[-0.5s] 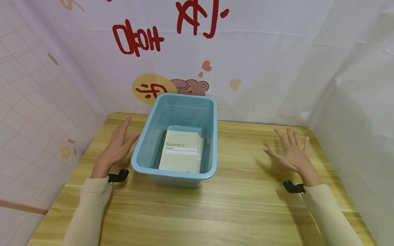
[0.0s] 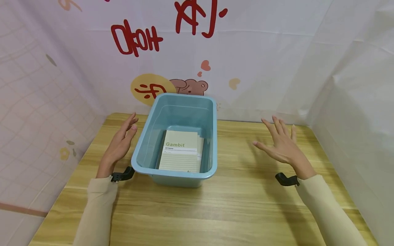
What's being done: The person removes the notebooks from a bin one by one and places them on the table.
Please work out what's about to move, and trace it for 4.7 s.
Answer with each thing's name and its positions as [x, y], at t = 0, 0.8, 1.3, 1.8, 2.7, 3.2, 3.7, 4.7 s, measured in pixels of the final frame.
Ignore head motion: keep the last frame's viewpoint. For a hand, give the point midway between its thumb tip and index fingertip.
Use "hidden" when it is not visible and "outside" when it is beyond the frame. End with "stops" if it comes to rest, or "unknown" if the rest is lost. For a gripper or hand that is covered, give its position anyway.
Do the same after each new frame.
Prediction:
left hand: [135, 120] [147, 122] stops

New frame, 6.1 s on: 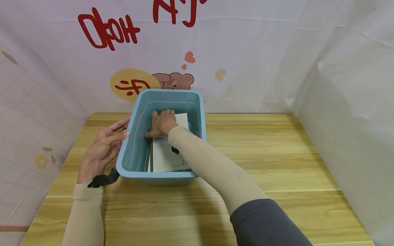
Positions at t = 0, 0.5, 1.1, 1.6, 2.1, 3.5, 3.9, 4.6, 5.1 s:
pale green Gambit notebook: [171, 143] [170, 138] [168, 132] [165, 126] [165, 115] [230, 106] [240, 119] [233, 134] [234, 138]
right hand: [150, 126] [147, 123] [143, 114] [138, 101] [139, 85] [219, 80] [227, 98] [218, 117] [216, 121]

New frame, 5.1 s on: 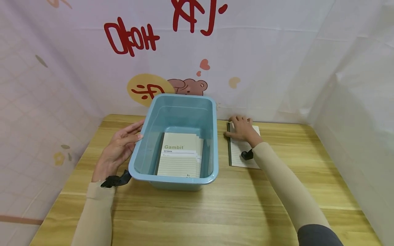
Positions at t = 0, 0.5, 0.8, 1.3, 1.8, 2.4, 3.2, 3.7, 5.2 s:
right hand: [227, 127] [231, 122] [233, 117] [231, 111] [223, 101] [199, 93] [168, 108] [161, 116] [161, 134]

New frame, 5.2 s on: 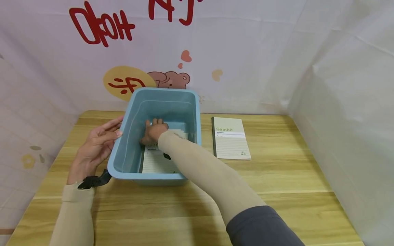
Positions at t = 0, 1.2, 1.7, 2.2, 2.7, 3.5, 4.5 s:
pale green Gambit notebook: [162, 151] [163, 148] [164, 142] [164, 136] [163, 132] [159, 125] [186, 98]
right hand: [143, 130] [143, 133] [143, 129] [140, 119] [138, 113] [131, 98] [159, 63]

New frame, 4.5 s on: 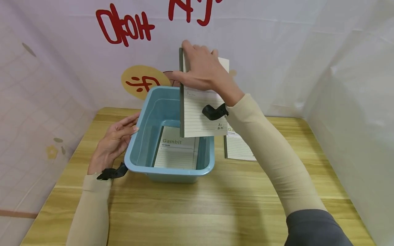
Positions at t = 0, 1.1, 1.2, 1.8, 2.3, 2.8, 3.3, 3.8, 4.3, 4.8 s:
pale green Gambit notebook: [204, 96] [265, 118] [269, 121] [283, 136] [281, 140] [278, 143] stops
right hand: [177, 62] [251, 92] [254, 95] [266, 115] [262, 122] [260, 121] [255, 114] [248, 107] [238, 99] [222, 93]

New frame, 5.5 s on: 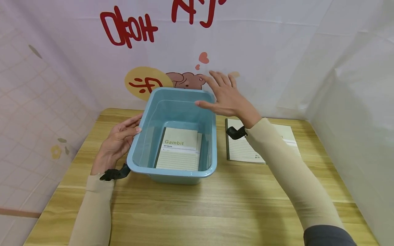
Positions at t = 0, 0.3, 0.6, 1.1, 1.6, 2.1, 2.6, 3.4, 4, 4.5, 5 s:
right hand: [199, 89] [187, 90] [171, 93] [159, 101] [161, 108] [162, 117] [161, 126] [162, 131] [163, 129] [161, 134] [159, 132]

